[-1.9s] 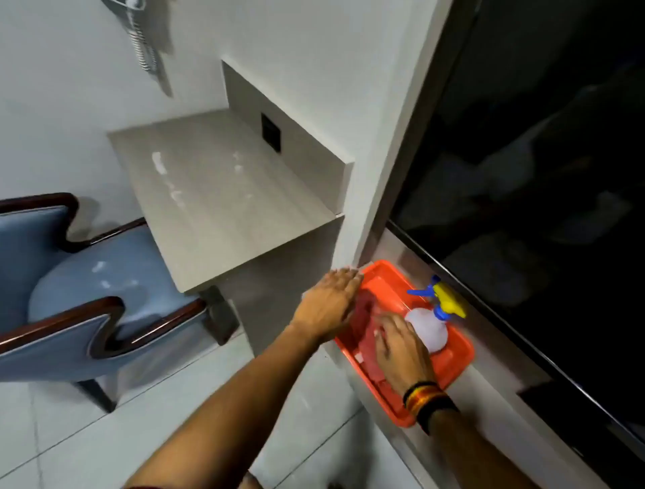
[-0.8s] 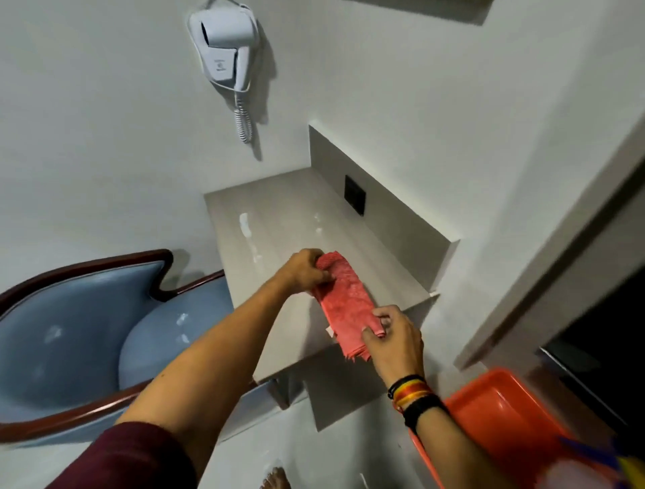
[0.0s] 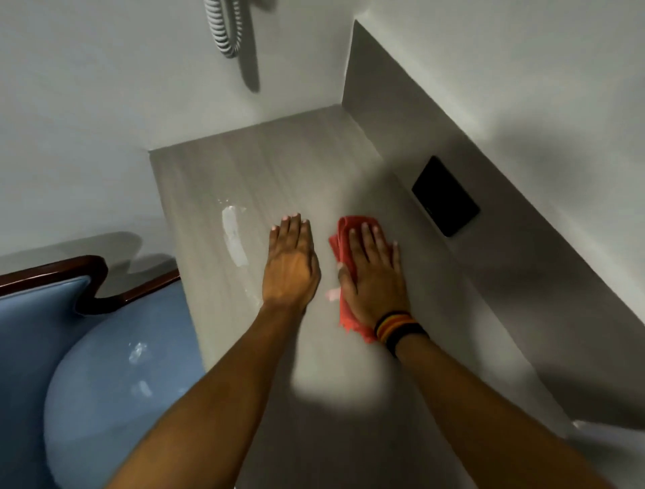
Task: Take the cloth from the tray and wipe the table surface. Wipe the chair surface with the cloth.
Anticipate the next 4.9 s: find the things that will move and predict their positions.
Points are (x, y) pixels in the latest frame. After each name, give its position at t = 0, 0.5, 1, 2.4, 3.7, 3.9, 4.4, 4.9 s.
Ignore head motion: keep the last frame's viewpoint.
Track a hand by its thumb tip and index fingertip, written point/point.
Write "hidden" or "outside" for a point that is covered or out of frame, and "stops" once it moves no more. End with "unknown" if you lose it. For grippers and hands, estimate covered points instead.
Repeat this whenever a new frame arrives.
red cleaning cloth: (358, 274) (352, 187) (385, 372) (191, 203) (241, 305) (144, 359) (173, 379) (125, 345)
left hand: (304, 250)/(301, 221) (305, 248)/(300, 218) (301, 251)/(297, 218) (213, 192)/(197, 173) (237, 271)/(218, 271) (142, 320)/(133, 318) (92, 352)/(97, 343) (65, 379)/(63, 360)
right hand: (343, 269)/(356, 233) (347, 185)/(359, 161) (375, 381)/(402, 338) (382, 256)/(385, 233) (246, 351)/(246, 337) (152, 403)/(160, 385) (166, 391)/(193, 362) (111, 357)/(111, 329)

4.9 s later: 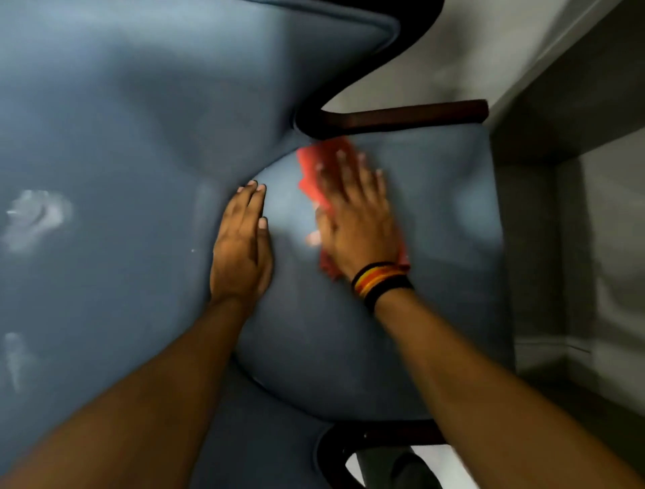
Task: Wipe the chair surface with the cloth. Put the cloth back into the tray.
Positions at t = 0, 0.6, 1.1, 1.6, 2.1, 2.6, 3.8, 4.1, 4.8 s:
red cleaning cloth: (341, 202) (452, 219) (341, 358) outside (48, 146) (27, 487) outside hidden hidden
left hand: (257, 217)/(256, 187) (258, 221)/(257, 186) (261, 235)/(262, 190) outside outside outside unknown
right hand: (322, 213)/(326, 167) (444, 210)/(465, 177) (353, 374)/(338, 337) outside outside/(92, 73) outside/(79, 327) outside unknown

